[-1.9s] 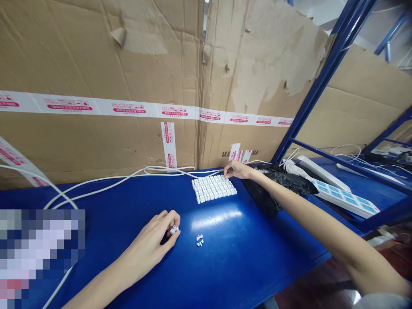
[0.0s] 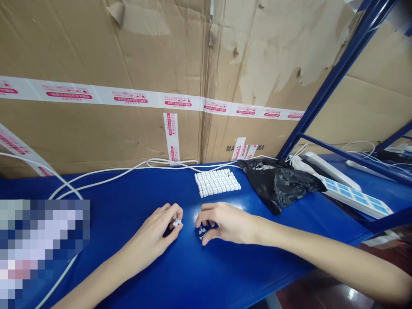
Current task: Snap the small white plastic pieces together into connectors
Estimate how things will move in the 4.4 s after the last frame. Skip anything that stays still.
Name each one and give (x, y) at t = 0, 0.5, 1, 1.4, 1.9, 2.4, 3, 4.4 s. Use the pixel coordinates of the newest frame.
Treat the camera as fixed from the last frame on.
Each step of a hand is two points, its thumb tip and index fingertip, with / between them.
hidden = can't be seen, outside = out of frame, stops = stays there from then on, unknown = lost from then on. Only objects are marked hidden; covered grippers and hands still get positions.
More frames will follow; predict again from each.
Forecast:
small white plastic piece: (202, 230) (217, 194) (227, 171) (224, 172) (225, 173) (225, 173) (225, 173) hidden
right hand: (199, 248)/(199, 235) (202, 218)/(204, 218) (223, 170)/(225, 171) (222, 171)/(223, 173) (222, 172)/(223, 174) (223, 172)/(223, 173) (223, 172)/(223, 173) (231, 169)/(220, 171)

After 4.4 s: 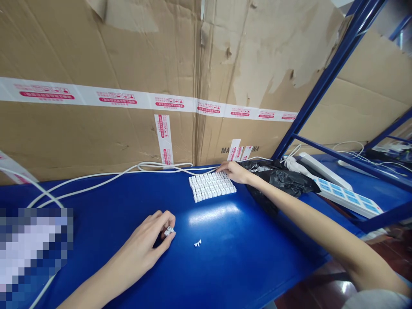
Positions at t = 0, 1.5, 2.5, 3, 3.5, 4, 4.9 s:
small white plastic piece: (169, 231) (165, 227) (173, 234) (171, 234) (170, 236) stops
small white plastic piece: (198, 244) hidden (176, 231) stops
left hand: (175, 228)/(169, 237) (173, 226)/(170, 225) (186, 242)/(177, 231) (186, 242)/(168, 234) (187, 245)/(167, 234) (190, 248)/(170, 234) (188, 250)/(169, 237)
right hand: (226, 171)/(215, 174) (196, 256)/(194, 241) (174, 236)/(173, 234) (176, 232)/(173, 233) (175, 240)/(176, 243) (177, 239)/(174, 238) (177, 231)/(174, 230)

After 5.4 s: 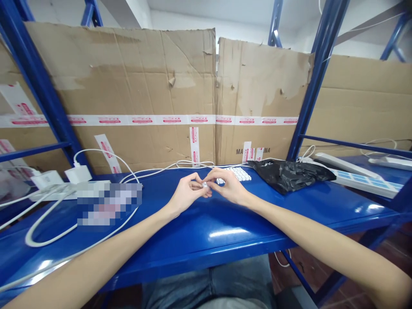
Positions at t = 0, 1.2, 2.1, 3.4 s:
small white plastic piece: (204, 185) (204, 187) (204, 181) (217, 168)
small white plastic piece: (205, 184) (206, 187) (205, 181) (218, 169)
left hand: (213, 188)/(202, 186) (211, 189)/(203, 188) (212, 184)/(206, 193) (201, 175)/(198, 193)
right hand: (206, 184)/(203, 185) (204, 184)/(206, 186) (205, 180)/(209, 190) (217, 170)/(219, 171)

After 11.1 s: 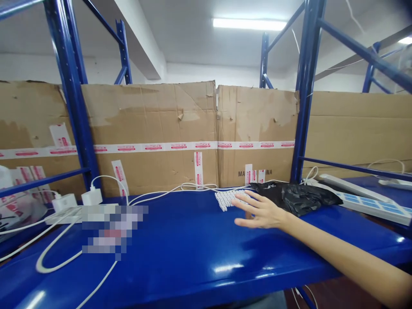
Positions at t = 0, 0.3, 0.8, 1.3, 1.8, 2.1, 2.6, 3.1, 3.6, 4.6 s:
small white plastic piece: hidden hidden hidden hidden hidden hidden (218, 213) (210, 216) (208, 211) (207, 212)
small white plastic piece: hidden hidden hidden hidden hidden hidden (220, 214) (211, 218) (209, 211) (209, 214)
right hand: (243, 213)/(230, 222) (225, 191)/(210, 189) (226, 197)/(222, 199) (227, 204)/(225, 207) (226, 209)/(226, 214) (221, 214)/(221, 219) (223, 214)/(221, 216) (207, 215)/(209, 218) (206, 207)/(208, 214) (208, 216)/(211, 221)

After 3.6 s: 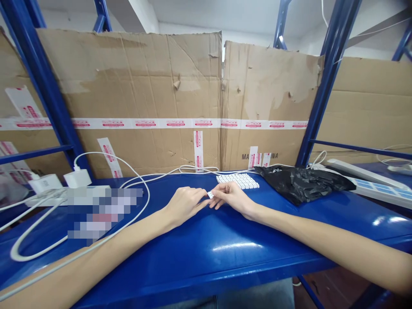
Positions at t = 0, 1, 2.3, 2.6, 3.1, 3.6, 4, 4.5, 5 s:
small white plastic piece: (210, 195) (210, 197) (207, 200) (211, 206) (206, 201) (205, 200) (208, 198) (203, 200) (201, 196)
small white plastic piece: (212, 196) (211, 198) (208, 201) (212, 209) (215, 203) stops
left hand: (210, 199)/(204, 200) (211, 201)/(206, 197) (211, 201)/(204, 199) (216, 210)/(207, 209) (210, 206)/(203, 203) (209, 203)/(202, 203) (211, 203)/(204, 200) (207, 202)/(209, 203) (207, 199)/(204, 197)
right hand: (209, 191)/(210, 199) (210, 201)/(214, 206) (208, 201)/(209, 204) (214, 208)/(217, 210) (227, 200)/(228, 202) (222, 206)/(222, 206) (214, 196)/(211, 196) (217, 201)/(214, 199) (215, 208)/(213, 211)

